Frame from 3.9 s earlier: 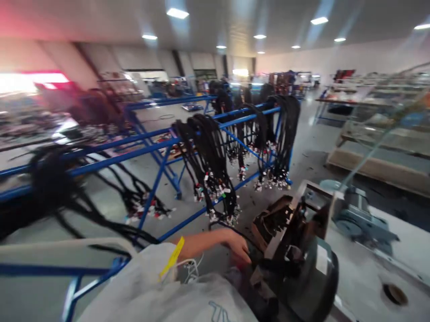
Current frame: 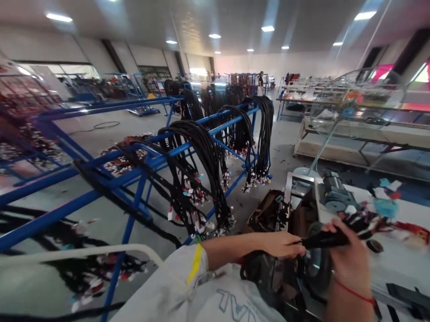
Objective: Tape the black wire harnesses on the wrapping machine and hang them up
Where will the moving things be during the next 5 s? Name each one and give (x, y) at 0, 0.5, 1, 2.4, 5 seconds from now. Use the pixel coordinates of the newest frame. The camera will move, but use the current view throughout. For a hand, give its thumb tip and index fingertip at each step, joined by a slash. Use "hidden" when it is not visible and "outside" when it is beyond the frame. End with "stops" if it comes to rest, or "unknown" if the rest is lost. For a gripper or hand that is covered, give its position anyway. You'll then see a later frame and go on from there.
black wire harness with white connectors: (312, 241) (258, 245) (303, 241) (297, 242) (340, 268)
left hand: (305, 253)/(299, 258) (248, 225)/(240, 229) (299, 238)/(292, 240) (296, 245)/(289, 248) (311, 255)/(313, 248)
right hand: (342, 219)/(345, 218) (286, 237)/(279, 246) (314, 247)/(316, 246) (304, 235)/(302, 236) outside

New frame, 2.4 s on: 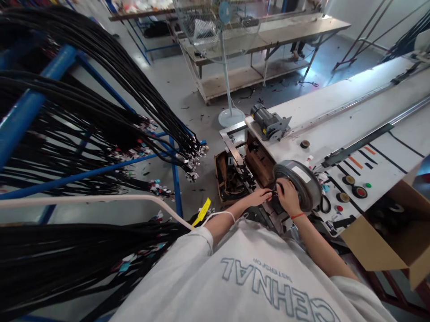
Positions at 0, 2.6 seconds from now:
black wire harness with white connectors: (274, 192) (299, 177)
left hand: (274, 194)/(271, 200) (283, 186)/(280, 180)
right hand: (277, 184)/(274, 183) (349, 169)/(342, 162)

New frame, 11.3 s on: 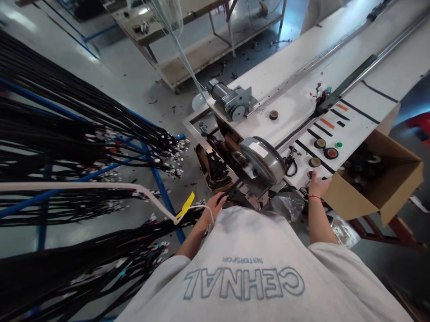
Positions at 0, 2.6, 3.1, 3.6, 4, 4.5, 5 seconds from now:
black wire harness with white connectors: (232, 189) (244, 175) (244, 175) (239, 179) (238, 176) (248, 170) (242, 163)

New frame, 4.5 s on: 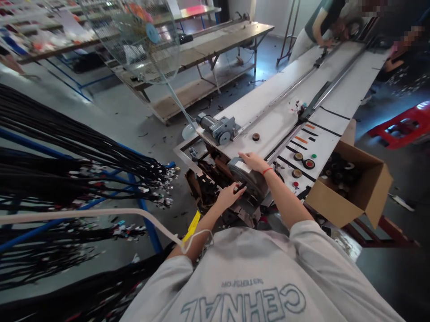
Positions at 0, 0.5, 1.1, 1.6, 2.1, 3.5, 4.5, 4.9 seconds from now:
black wire harness with white connectors: (239, 188) (232, 182) (229, 190) (237, 193) (242, 192) (230, 200) (234, 191) (234, 192)
black-handled scissors: (277, 174) (277, 184) (241, 206) (280, 187) stops
left hand: (244, 189)/(241, 189) (233, 178)/(228, 177) (225, 176)/(220, 166) (236, 187)/(240, 185) (248, 190)/(243, 198) (234, 207)/(229, 215) (231, 188)/(230, 197) (234, 198)/(234, 197)
right hand: (242, 154)/(243, 157) (282, 192)/(284, 187) (239, 192)/(240, 212) (277, 194)/(281, 195) (303, 162)/(311, 158) (304, 162)/(312, 158) (240, 193)/(237, 192) (231, 186)/(231, 181)

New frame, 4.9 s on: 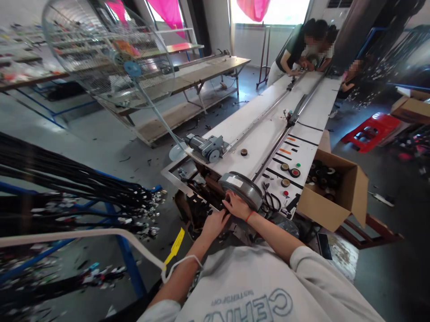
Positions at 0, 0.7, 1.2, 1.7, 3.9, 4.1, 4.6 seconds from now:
black wire harness with white connectors: (226, 208) (221, 224) (223, 225) (224, 224) hidden (216, 229) (222, 218)
left hand: (227, 214)/(227, 214) (221, 229)/(223, 232) stops
right hand: (223, 202)/(223, 198) (286, 190)/(299, 194) stops

